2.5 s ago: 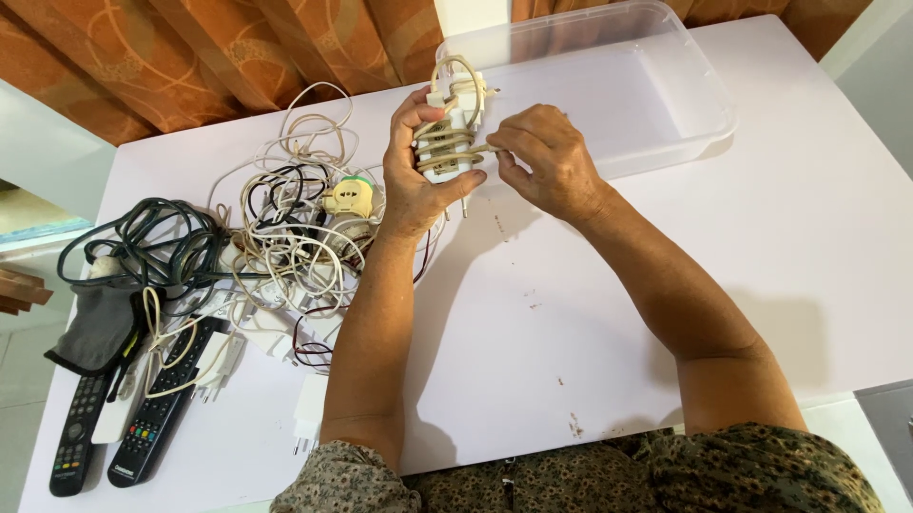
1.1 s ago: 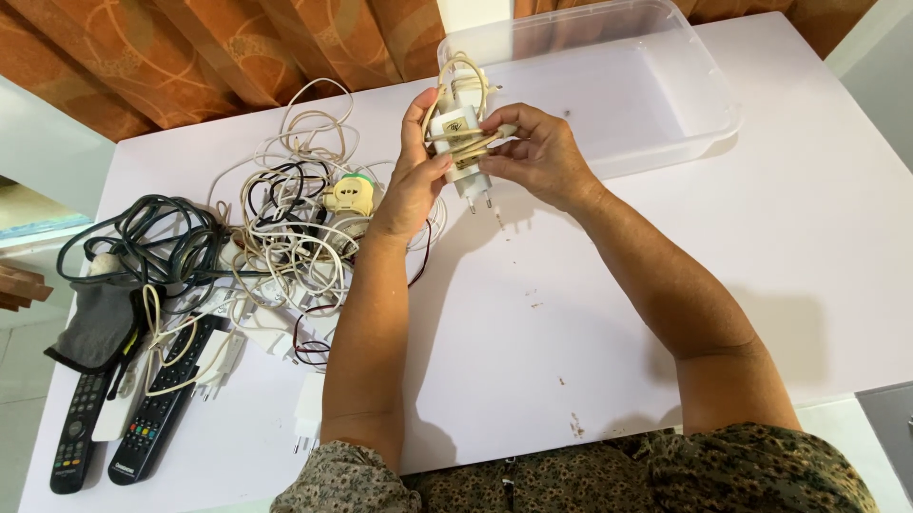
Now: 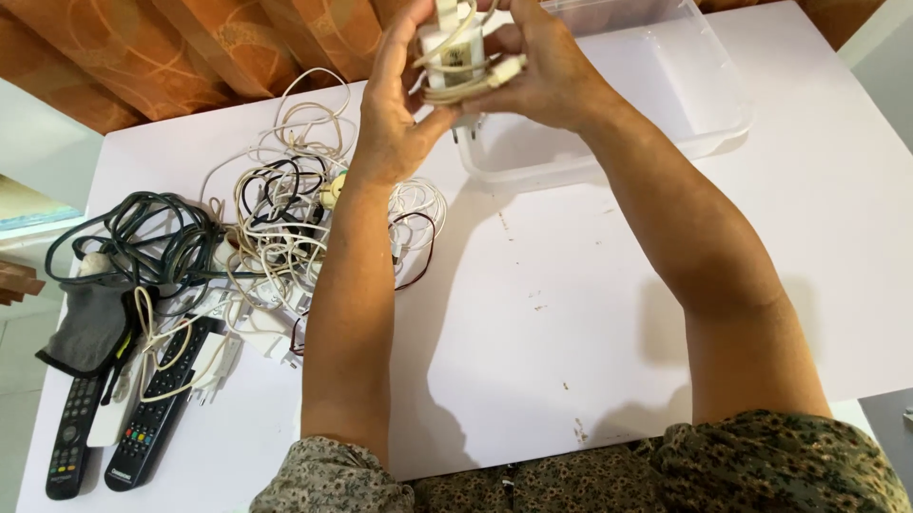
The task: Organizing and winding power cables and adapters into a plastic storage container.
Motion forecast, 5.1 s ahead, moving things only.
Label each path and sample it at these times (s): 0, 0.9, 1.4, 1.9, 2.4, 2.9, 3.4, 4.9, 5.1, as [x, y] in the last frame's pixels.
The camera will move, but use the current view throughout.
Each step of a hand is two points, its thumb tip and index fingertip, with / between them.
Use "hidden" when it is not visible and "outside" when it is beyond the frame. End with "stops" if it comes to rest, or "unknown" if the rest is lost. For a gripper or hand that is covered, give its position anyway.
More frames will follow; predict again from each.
white charger with thick beige cable: [455, 64] [447, 84] [444, 88] [434, 103] [441, 104] [417, 129] [416, 136] [422, 161] [427, 168]
left hand: [463, 109]/[427, 16] [444, 102]/[399, 21] [429, 127]/[407, 25] [435, 135]/[399, 49] [445, 127]/[416, 72] [423, 155]/[385, 80] [415, 157]/[377, 100] [437, 181]/[395, 128] [436, 189]/[402, 134]
right hand: [465, 110]/[472, 22] [461, 83]/[456, 40] [455, 85]/[457, 43] [460, 121]/[460, 47] [408, 176]/[391, 159] [437, 118]/[438, 120] [452, 143]/[451, 146] [451, 161]/[453, 153] [458, 163]/[460, 158]

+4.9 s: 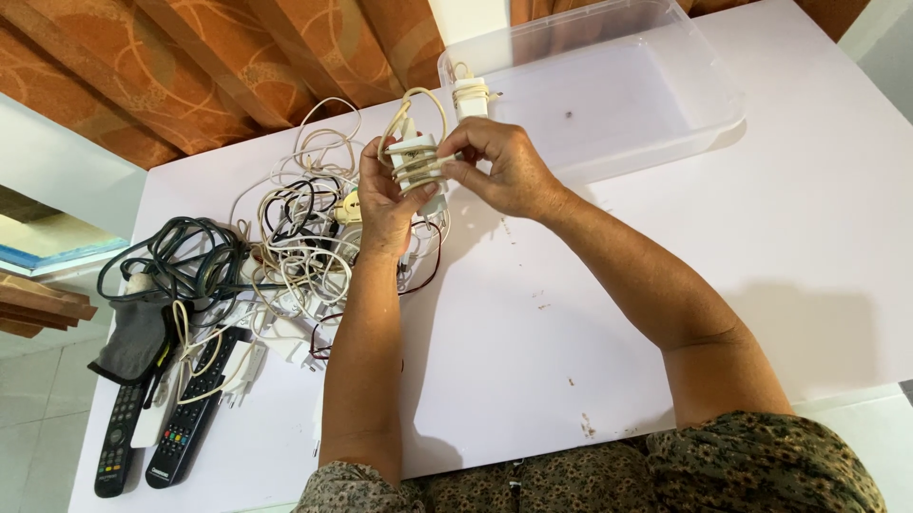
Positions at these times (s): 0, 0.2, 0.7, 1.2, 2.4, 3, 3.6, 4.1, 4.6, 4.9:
left hand: [434, 186]/[394, 140] [433, 194]/[400, 145] [410, 175]/[392, 133] [415, 175]/[395, 134] [420, 179]/[395, 135] [425, 172]/[400, 142] [413, 171]/[401, 141] [412, 175]/[395, 139] [419, 183]/[389, 143] [415, 186]/[389, 144]

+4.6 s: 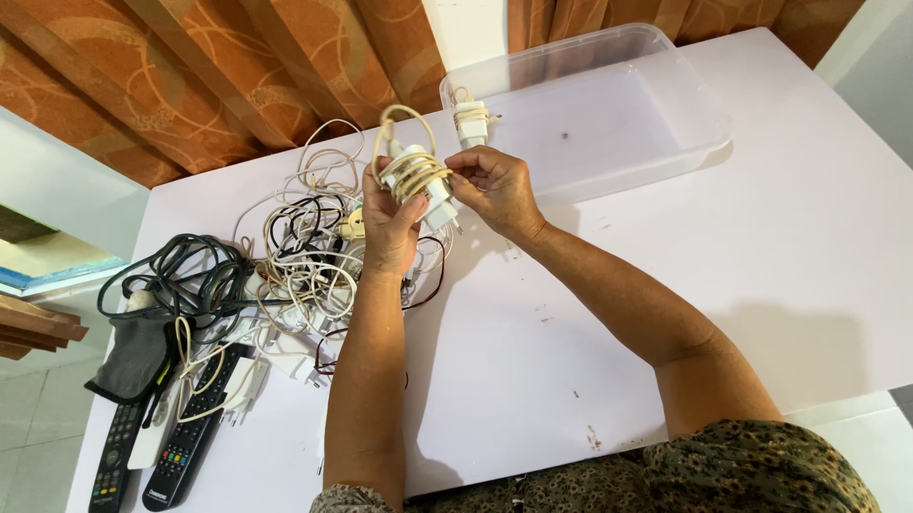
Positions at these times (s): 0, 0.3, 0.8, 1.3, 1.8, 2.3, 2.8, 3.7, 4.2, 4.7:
white charger with thick beige cable: [418, 181] [419, 183] [415, 185] [415, 188] [421, 191] [428, 186] [435, 188] [418, 185] [412, 185] [401, 189]
left hand: [420, 198]/[391, 160] [416, 201]/[391, 161] [404, 202]/[395, 156] [405, 198]/[395, 160] [410, 193]/[405, 161] [435, 201]/[390, 137] [440, 208]/[382, 139] [434, 201]/[366, 138] [429, 191]/[374, 143] [409, 187]/[383, 150]
right hand: [452, 176]/[448, 166] [451, 179]/[452, 174] [455, 186]/[453, 181] [452, 190]/[444, 176] [458, 194]/[454, 188] [451, 210]/[443, 169] [453, 206]/[446, 178] [448, 189]/[454, 185] [446, 189]/[453, 183] [442, 198]/[445, 186]

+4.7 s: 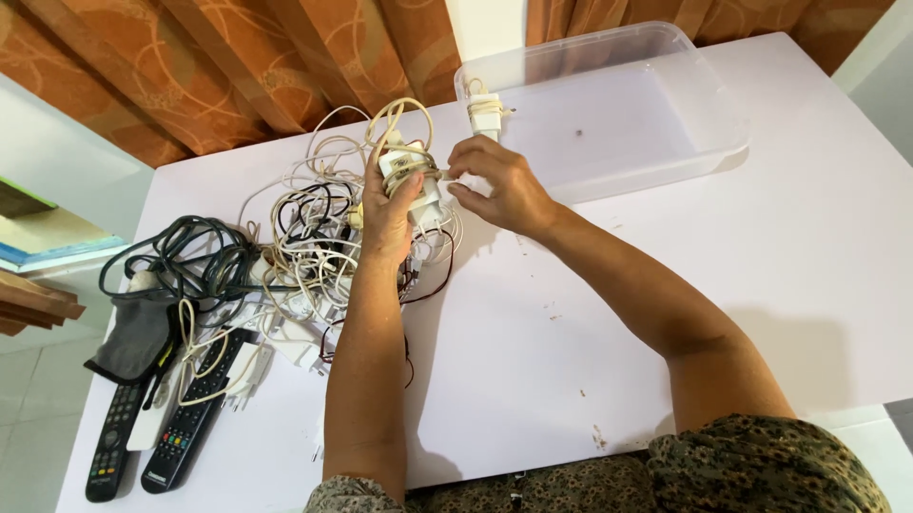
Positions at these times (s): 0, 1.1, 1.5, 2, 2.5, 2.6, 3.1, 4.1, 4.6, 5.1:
white charger with thick beige cable: [411, 177] [445, 175] [450, 161] [436, 169] [422, 166] [421, 167] [420, 169] [472, 135] [516, 84] [503, 93]
left hand: [419, 175]/[393, 135] [442, 196]/[421, 136] [444, 195]/[417, 132] [431, 192]/[405, 129] [447, 183]/[405, 136] [443, 180]/[403, 137] [433, 182]/[405, 141] [345, 158]/[334, 123] [280, 151]/[265, 113] [300, 142]/[293, 110]
right hand: [453, 188]/[457, 175] [448, 221]/[444, 141] [450, 198]/[450, 131] [462, 189]/[446, 137] [458, 184]/[466, 175] [458, 185]/[465, 177] [453, 189]/[450, 154] [482, 162]/[479, 95] [523, 110]/[519, 53] [514, 116]/[509, 71]

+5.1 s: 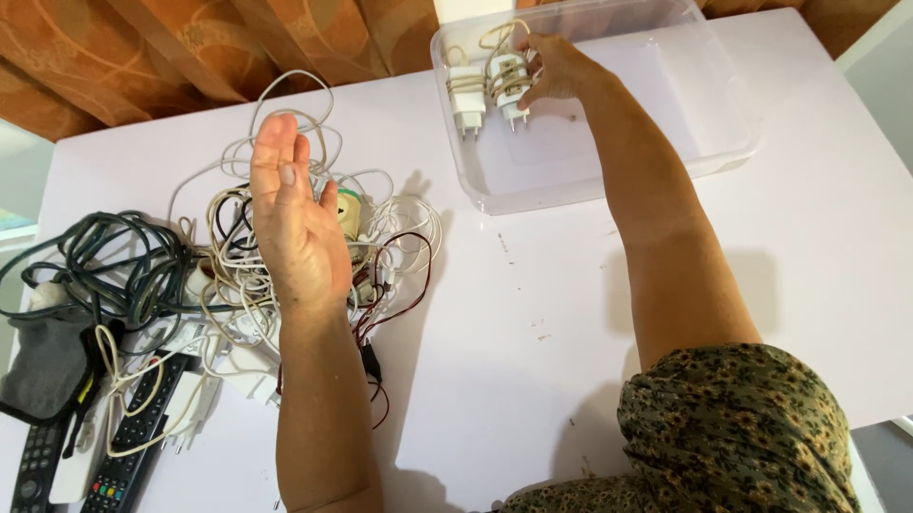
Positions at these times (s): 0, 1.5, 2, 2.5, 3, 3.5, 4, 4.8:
white charger with thick beige cable: [509, 81] [464, 75] [467, 83] [483, 86] [468, 87] [479, 101] [493, 66] [510, 75]
left hand: [289, 171]/[273, 120] [312, 168]/[302, 125] [313, 169]/[305, 126] [309, 169]/[301, 126] [311, 170]/[303, 125] [309, 171]/[302, 125] [278, 168]/[276, 135] [273, 168]/[271, 134]
right hand: [521, 109]/[516, 55] [476, 109]/[464, 47] [483, 119]/[467, 61] [501, 120]/[485, 59] [482, 118]/[464, 63] [495, 132]/[478, 73] [503, 105]/[495, 45] [509, 106]/[527, 40]

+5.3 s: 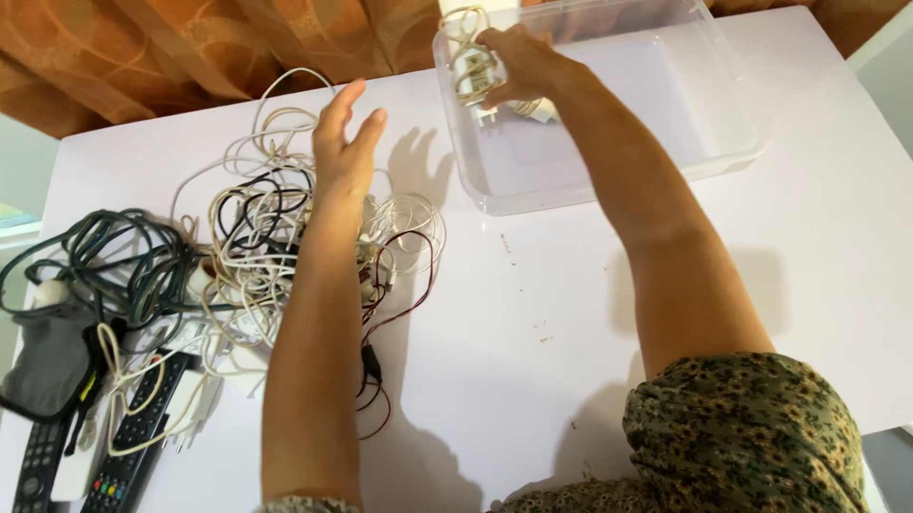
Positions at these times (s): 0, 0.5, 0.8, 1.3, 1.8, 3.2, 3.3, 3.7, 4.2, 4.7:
white charger with thick beige cable: [475, 76] [479, 43] [482, 48] [481, 58] [479, 47] [476, 49] [319, 225] stops
white charger with thin cream cable: [532, 107] [532, 107] [532, 107] [535, 93] [518, 73] [512, 62] [513, 62] [359, 213] stops
left hand: [381, 116]/[361, 83] [472, 105]/[448, 35] [470, 111]/[450, 52] [468, 109]/[453, 59] [467, 103]/[455, 54] [474, 92]/[447, 41] [455, 76]/[426, 26] [224, 101]/[178, 39] [73, 349]/[7, 296] outside
right hand: [488, 113]/[480, 46] [481, 114]/[477, 53] [494, 119]/[481, 50] [527, 123]/[535, 64] [520, 114]/[525, 52] [515, 112]/[520, 36] [520, 105]/[524, 34] [493, 53]/[507, 8] [383, 325]/[364, 309] [463, 269]/[457, 262]

